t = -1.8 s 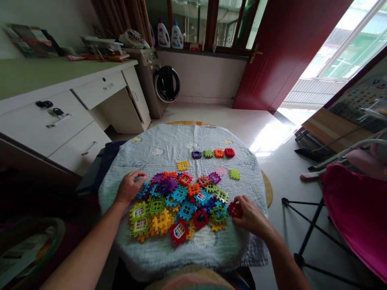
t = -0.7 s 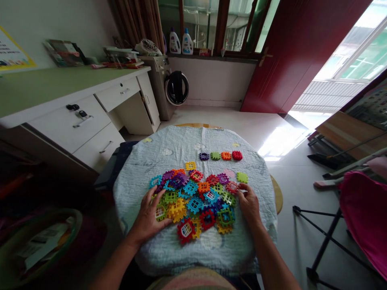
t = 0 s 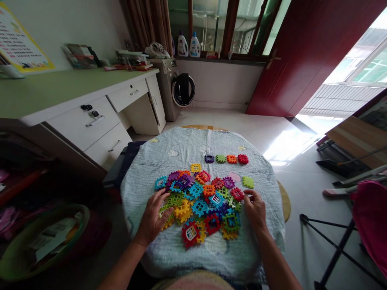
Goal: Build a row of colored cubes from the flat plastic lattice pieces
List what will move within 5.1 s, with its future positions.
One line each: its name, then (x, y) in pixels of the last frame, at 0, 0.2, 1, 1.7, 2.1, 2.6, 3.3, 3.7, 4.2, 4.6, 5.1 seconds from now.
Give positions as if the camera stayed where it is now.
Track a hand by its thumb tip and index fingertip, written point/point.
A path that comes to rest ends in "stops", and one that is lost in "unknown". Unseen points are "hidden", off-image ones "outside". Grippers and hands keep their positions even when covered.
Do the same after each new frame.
yellow lattice piece: (196, 168) (196, 168) (200, 178) (206, 184) (207, 181) (207, 181) (207, 179) (208, 178) (209, 179) (209, 178) (209, 175)
red piece with white window: (191, 234) (191, 234) (191, 234) (191, 234) (191, 234) (191, 234) (179, 243) (177, 242) (178, 242) (180, 230) (180, 225)
left hand: (170, 208)/(170, 195) (170, 208)/(170, 195) (168, 206)/(168, 195) (172, 202)/(170, 192) (165, 200)/(166, 192) (181, 240)/(175, 199) (168, 230)/(181, 205) (167, 225)/(177, 211) (174, 257)/(184, 232) (179, 241)/(186, 221) (202, 257)/(209, 222)
right hand: (244, 195)/(243, 194) (221, 183)/(218, 182) (205, 175)/(201, 175) (207, 188)/(202, 183) (182, 219)/(180, 215) (186, 202)/(182, 205) (212, 182)/(210, 186) (209, 185)/(206, 174) (212, 185)/(205, 176) (213, 185)/(208, 179) (208, 182)/(207, 172)

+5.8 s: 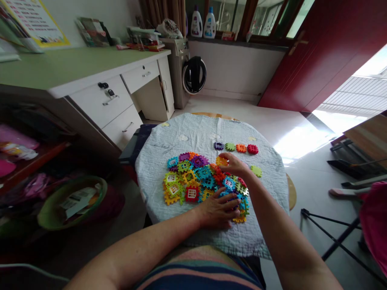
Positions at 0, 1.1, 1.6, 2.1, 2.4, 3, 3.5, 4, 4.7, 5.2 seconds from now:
yellow lattice piece: (222, 161) (212, 147) (206, 146) (210, 136) (206, 144) stops
left hand: (230, 224)/(238, 214) (171, 170)/(171, 161) (170, 168)/(170, 164) (171, 168)/(170, 164) stops
right hand: (221, 167)/(218, 157) (212, 152)/(211, 143) (206, 151)/(204, 144) (208, 140)/(209, 134) (205, 148)/(205, 142) (208, 144)/(209, 134) (258, 170)/(259, 167) (261, 180)/(261, 174) (259, 181)/(256, 181) (255, 177)/(260, 171)

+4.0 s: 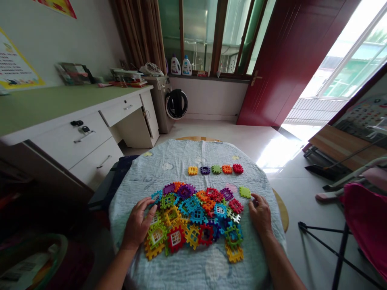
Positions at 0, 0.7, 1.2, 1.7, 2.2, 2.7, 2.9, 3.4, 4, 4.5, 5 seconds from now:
left hand: (154, 207)/(154, 203) (156, 208)/(155, 203) (156, 208)/(155, 203) (156, 208)/(155, 203) (156, 208)/(155, 203) (153, 209)/(156, 205) (153, 209)/(154, 202) (152, 218)/(153, 216) (154, 220)/(156, 208) (151, 227)/(160, 212) (153, 224)/(158, 207)
right hand: (251, 202)/(251, 195) (249, 203)/(247, 203) (245, 199)/(249, 191) (247, 203)/(249, 191) (244, 201)/(248, 193) (242, 201)/(247, 195) (242, 201)/(247, 195) (243, 200)/(247, 194) (243, 199)/(247, 194) (245, 199)/(249, 193) (245, 197)/(249, 191)

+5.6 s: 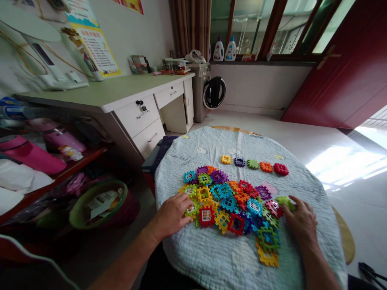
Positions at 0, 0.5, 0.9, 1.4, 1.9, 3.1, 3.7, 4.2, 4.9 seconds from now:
lime green window piece: (192, 209) (198, 194) (209, 193) (192, 190) (190, 191) (206, 159) (215, 157) stops
left hand: (189, 220)/(192, 211) (200, 193)/(203, 190) (207, 204)/(209, 191) (190, 197)/(195, 183) (187, 199)/(192, 185) (206, 168)/(207, 156) (210, 164)/(215, 155) stops
right hand: (283, 203)/(288, 198) (282, 203)/(286, 198) (282, 203)/(286, 198) (279, 201)/(282, 195) (276, 202)/(279, 196) (275, 201)/(277, 197) stops

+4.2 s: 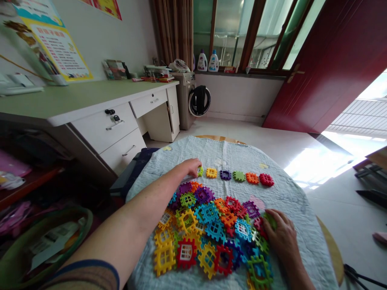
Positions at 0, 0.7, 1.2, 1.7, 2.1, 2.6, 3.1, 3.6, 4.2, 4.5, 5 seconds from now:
solid purple piece: (182, 196) (182, 196) (182, 196) (182, 196) (182, 196) (182, 196) (184, 194) (180, 184) (177, 188) stops
left hand: (195, 177)/(201, 169) (197, 178)/(200, 170) (197, 179)/(202, 163) (202, 202)/(202, 191) (194, 213)/(200, 198) (173, 200)/(174, 196) (184, 196)/(186, 194) (178, 184)/(183, 180) (178, 205)/(183, 205) (201, 198)/(204, 199) (206, 204)/(210, 199)

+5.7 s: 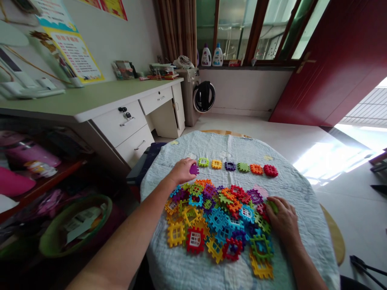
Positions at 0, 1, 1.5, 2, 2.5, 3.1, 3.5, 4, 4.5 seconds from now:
solid purple piece: hidden (187, 175) (191, 161) stops
left hand: (194, 176)/(197, 165) (186, 182)/(187, 174) (189, 167)/(193, 159) (188, 166)/(194, 161) (188, 165)/(193, 161) (189, 165)/(194, 161) (189, 168)/(192, 153) (180, 186)/(180, 183) (179, 187)/(180, 184)

